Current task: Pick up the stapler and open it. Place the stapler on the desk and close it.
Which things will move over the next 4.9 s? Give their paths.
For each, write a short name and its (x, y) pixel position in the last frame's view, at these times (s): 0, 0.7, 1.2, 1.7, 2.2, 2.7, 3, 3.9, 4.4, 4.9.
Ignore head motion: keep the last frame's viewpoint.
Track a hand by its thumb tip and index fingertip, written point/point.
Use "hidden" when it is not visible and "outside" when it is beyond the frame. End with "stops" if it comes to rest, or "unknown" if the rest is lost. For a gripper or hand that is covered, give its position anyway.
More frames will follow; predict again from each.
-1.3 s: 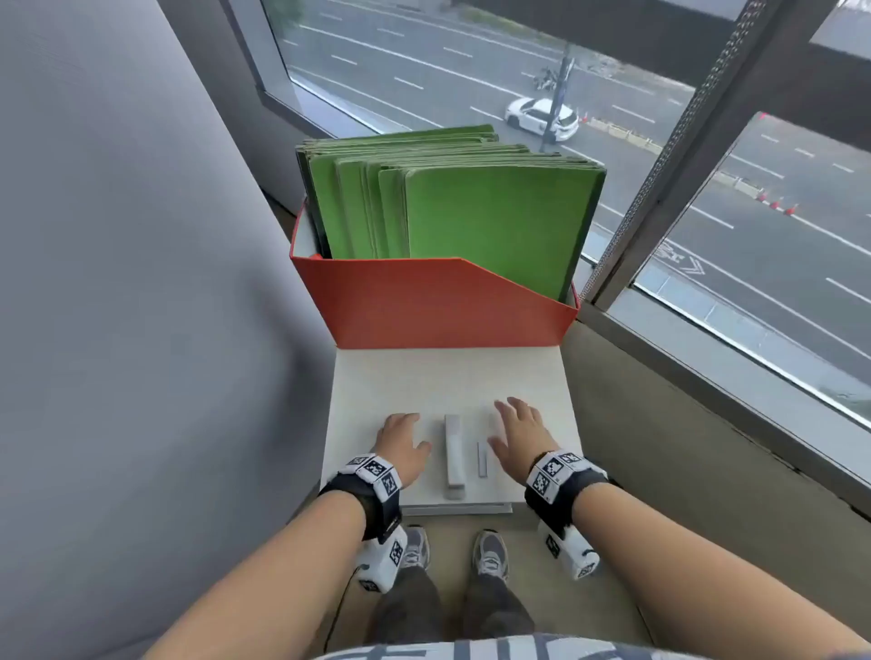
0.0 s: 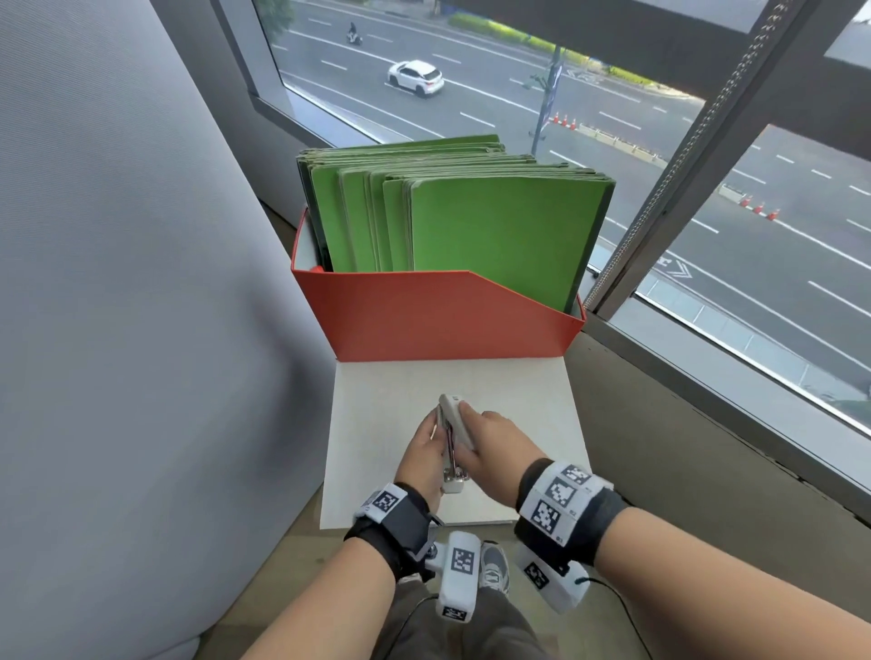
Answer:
light grey stapler: (452, 438) (460, 431) (450, 433) (445, 429) (448, 427) (453, 424) (454, 423) (457, 424) (457, 424) (470, 442)
strip of staples: (488, 476) (488, 476) (488, 476) (477, 457) (464, 435) (458, 446) (459, 446) (463, 453) hidden hidden
left hand: (445, 428)/(456, 403) (450, 442)/(468, 423) (440, 447)/(457, 430) (439, 446)/(451, 429) (443, 441)/(455, 423) (451, 438)/(462, 421) (451, 438)/(463, 420) (456, 444)/(467, 419) (451, 438)/(465, 418) (463, 457)/(479, 438)
right hand: (456, 438)/(456, 412) (455, 330)/(482, 355) (467, 358)/(471, 378) (486, 480)/(487, 459) (465, 426)/(464, 417) (454, 435)/(453, 427) (458, 430)/(456, 422) (456, 437)/(463, 432) (475, 415)/(469, 409) (471, 360)/(475, 371)

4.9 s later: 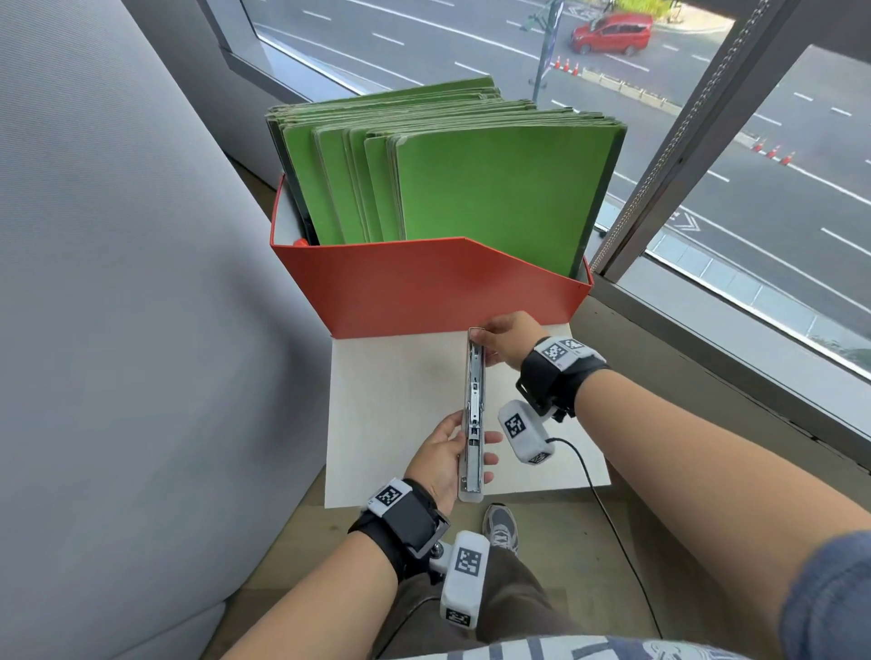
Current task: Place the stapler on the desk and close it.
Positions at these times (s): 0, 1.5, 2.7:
light grey stapler: (474, 418) (463, 416) (530, 344)
left hand: (466, 434)/(482, 414) (480, 408)/(469, 395) (536, 358)/(533, 358)
right hand: (472, 333)/(476, 344) (465, 435)/(464, 423) (540, 368)/(529, 349)

